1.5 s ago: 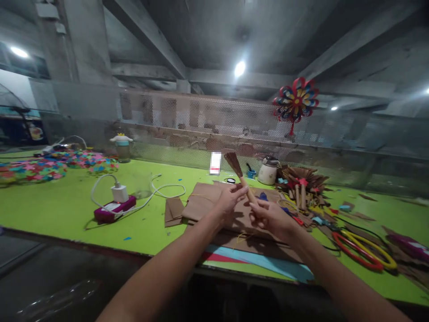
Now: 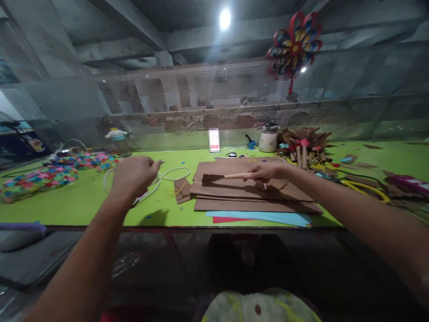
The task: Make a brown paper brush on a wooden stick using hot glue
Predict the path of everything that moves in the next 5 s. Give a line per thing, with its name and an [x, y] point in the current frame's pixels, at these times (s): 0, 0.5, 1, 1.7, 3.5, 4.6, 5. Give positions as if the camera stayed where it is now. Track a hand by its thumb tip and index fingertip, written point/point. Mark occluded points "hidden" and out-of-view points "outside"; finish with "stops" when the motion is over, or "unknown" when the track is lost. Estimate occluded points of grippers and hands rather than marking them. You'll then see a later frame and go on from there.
small brown paper strip: [182, 190] [182, 190] [182, 190] [182, 190] [182, 190] [196, 206] [199, 208]
yellow string: [182, 186] [276, 186] [275, 165] [177, 191] [181, 187] [206, 180] [206, 180]
left hand: [167, 165]/[158, 176] [230, 177]/[230, 176] [230, 177]/[228, 179] unknown
right hand: [247, 178]/[245, 183] [247, 178]/[247, 179] [275, 155]/[278, 156] [225, 174]/[224, 178] [204, 182]/[194, 183] [216, 189]/[214, 189] [214, 189]/[213, 190]

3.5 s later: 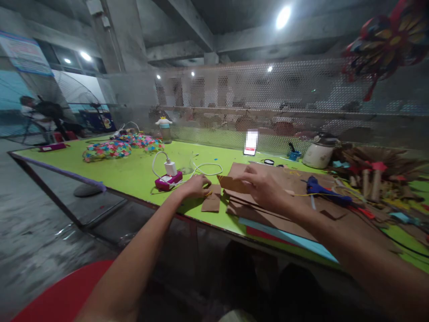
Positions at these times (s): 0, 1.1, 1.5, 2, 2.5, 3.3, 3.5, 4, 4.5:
brown paper brush with stick handle: [240, 182] [240, 182] [240, 182] [240, 182] [240, 182] [240, 182] [240, 182] [273, 185] [276, 177]
small brown paper strip: [212, 199] [226, 204] [230, 207] [222, 201] [235, 206] [244, 213] [238, 209] [257, 219] hidden
stack of brown paper sheets: [288, 201] [294, 199] [296, 199] [297, 199] [298, 199] [300, 197] [299, 201] [288, 196] [288, 196]
yellow string: [219, 182] [246, 181] [246, 181] [246, 181] [246, 181] [246, 181] [246, 181] [246, 181] [300, 182]
left hand: [211, 192]/[212, 187] [215, 195]/[214, 194] [219, 192]/[221, 191] [220, 186]/[222, 180] [233, 186]/[233, 193] [252, 198]/[253, 193] [238, 203]/[236, 204] [273, 186]/[272, 188] [297, 183]/[286, 190]
right hand: [245, 182]/[234, 181] [258, 193]/[252, 193] [255, 193]/[252, 193] [258, 195]/[256, 198] [256, 195]/[256, 199] [257, 196]/[256, 198] [254, 198]/[254, 203] [282, 223]/[269, 202] [310, 176]/[305, 178]

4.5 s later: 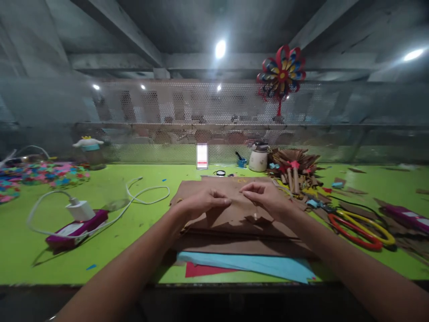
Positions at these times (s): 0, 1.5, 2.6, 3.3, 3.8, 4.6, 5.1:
brown paper brush with stick handle: [216, 199] [215, 204] [219, 219] [218, 219] [217, 221] stops
small brown paper strip: hidden [222, 218] [227, 226] [226, 218] [228, 219] stops
yellow string: [240, 199] [188, 229] [188, 229] [179, 228] [173, 227] stops
left hand: [233, 203]/[225, 213] [215, 208]/[214, 206] [219, 219]/[218, 223] [219, 220]/[216, 227] [223, 218]/[225, 219] [227, 221]/[220, 223] [227, 221]/[221, 224]
right hand: [243, 194]/[242, 195] [226, 224]/[227, 225] [237, 227]/[241, 234] [234, 211]/[233, 216] [230, 212]/[230, 216] [233, 221]/[231, 223] [233, 225]/[234, 222]

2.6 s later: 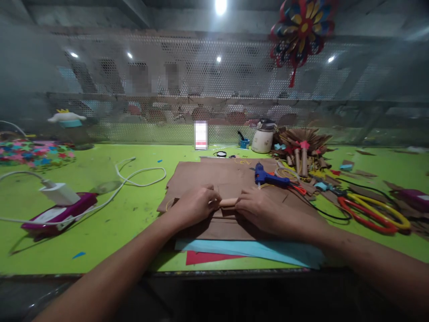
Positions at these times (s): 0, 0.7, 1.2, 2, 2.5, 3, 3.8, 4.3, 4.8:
brown paper brush with stick handle: [219, 203] [217, 202] [217, 204] [216, 207] [217, 206] [216, 206] [217, 199] [219, 198] [219, 193]
small brown paper strip: [229, 211] [227, 202] [230, 204] [227, 206] [228, 206] [226, 206] [226, 200] [229, 198] [226, 193]
yellow string: [168, 207] [168, 210] [168, 212] [169, 214] [170, 213] [174, 205] [179, 195] [181, 194] [188, 190]
left hand: [219, 203]/[219, 208] [220, 205]/[217, 212] [225, 203]/[226, 203] [229, 206]/[221, 208] [229, 206]/[222, 209] unknown
right hand: [240, 213]/[244, 220] [236, 195]/[235, 201] [232, 196]/[231, 200] [236, 206]/[233, 208] [236, 210]/[236, 206] [234, 205]/[233, 207] [233, 197]/[233, 198] [240, 201]/[240, 206] [238, 196]/[235, 199]

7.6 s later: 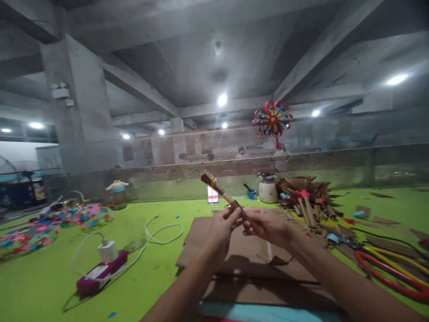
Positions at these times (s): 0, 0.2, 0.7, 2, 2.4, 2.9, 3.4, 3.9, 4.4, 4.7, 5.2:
brown paper brush with stick handle: [227, 198] [232, 192] [231, 210] [238, 218] [242, 220] [239, 219] [232, 214] [233, 216] [236, 216] stops
blue hot glue gun: [280, 231] [280, 231] [280, 231] [280, 231] [280, 231] [280, 231] [271, 226] [280, 209] [268, 213] stops
small brown paper strip: [238, 209] [244, 208] [241, 225] [246, 235] [249, 238] [245, 235] [237, 227] stops
yellow string: [213, 182] [217, 175] [256, 258] [256, 275] [259, 277] [256, 276] [255, 273] [254, 274] stops
left hand: [243, 210]/[246, 209] [244, 203]/[246, 205] [238, 214]/[241, 217] [244, 225]/[248, 220] [248, 228]/[251, 224] [245, 224]/[247, 222] [237, 220]/[239, 218] [236, 222]/[238, 220] [242, 224]/[242, 220] stops
right hand: [245, 212]/[241, 218] [246, 207]/[245, 216] [241, 219]/[236, 225] [246, 221]/[245, 223] [248, 222]/[247, 226] [255, 217]/[251, 217] [282, 232]/[278, 229] [279, 217]/[274, 211] [279, 221]/[273, 227] [278, 220]/[274, 227] [279, 222]/[276, 231]

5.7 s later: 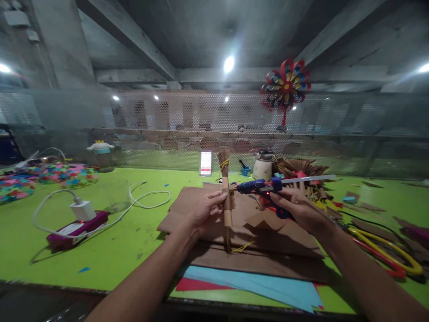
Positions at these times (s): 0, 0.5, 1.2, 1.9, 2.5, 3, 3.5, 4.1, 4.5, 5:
blue hot glue gun: [261, 187] [261, 190] [261, 191] [260, 190] [260, 190] [259, 196] [259, 195] [259, 195] [258, 195] [261, 188]
right hand: [271, 197]/[264, 204] [271, 199]/[265, 208] [272, 200]/[266, 208] [271, 201]/[266, 209] [271, 200]/[265, 208] [271, 206]/[267, 215] [270, 206]/[266, 214] [271, 206]/[265, 214] [270, 206]/[267, 214] [270, 199]/[267, 207]

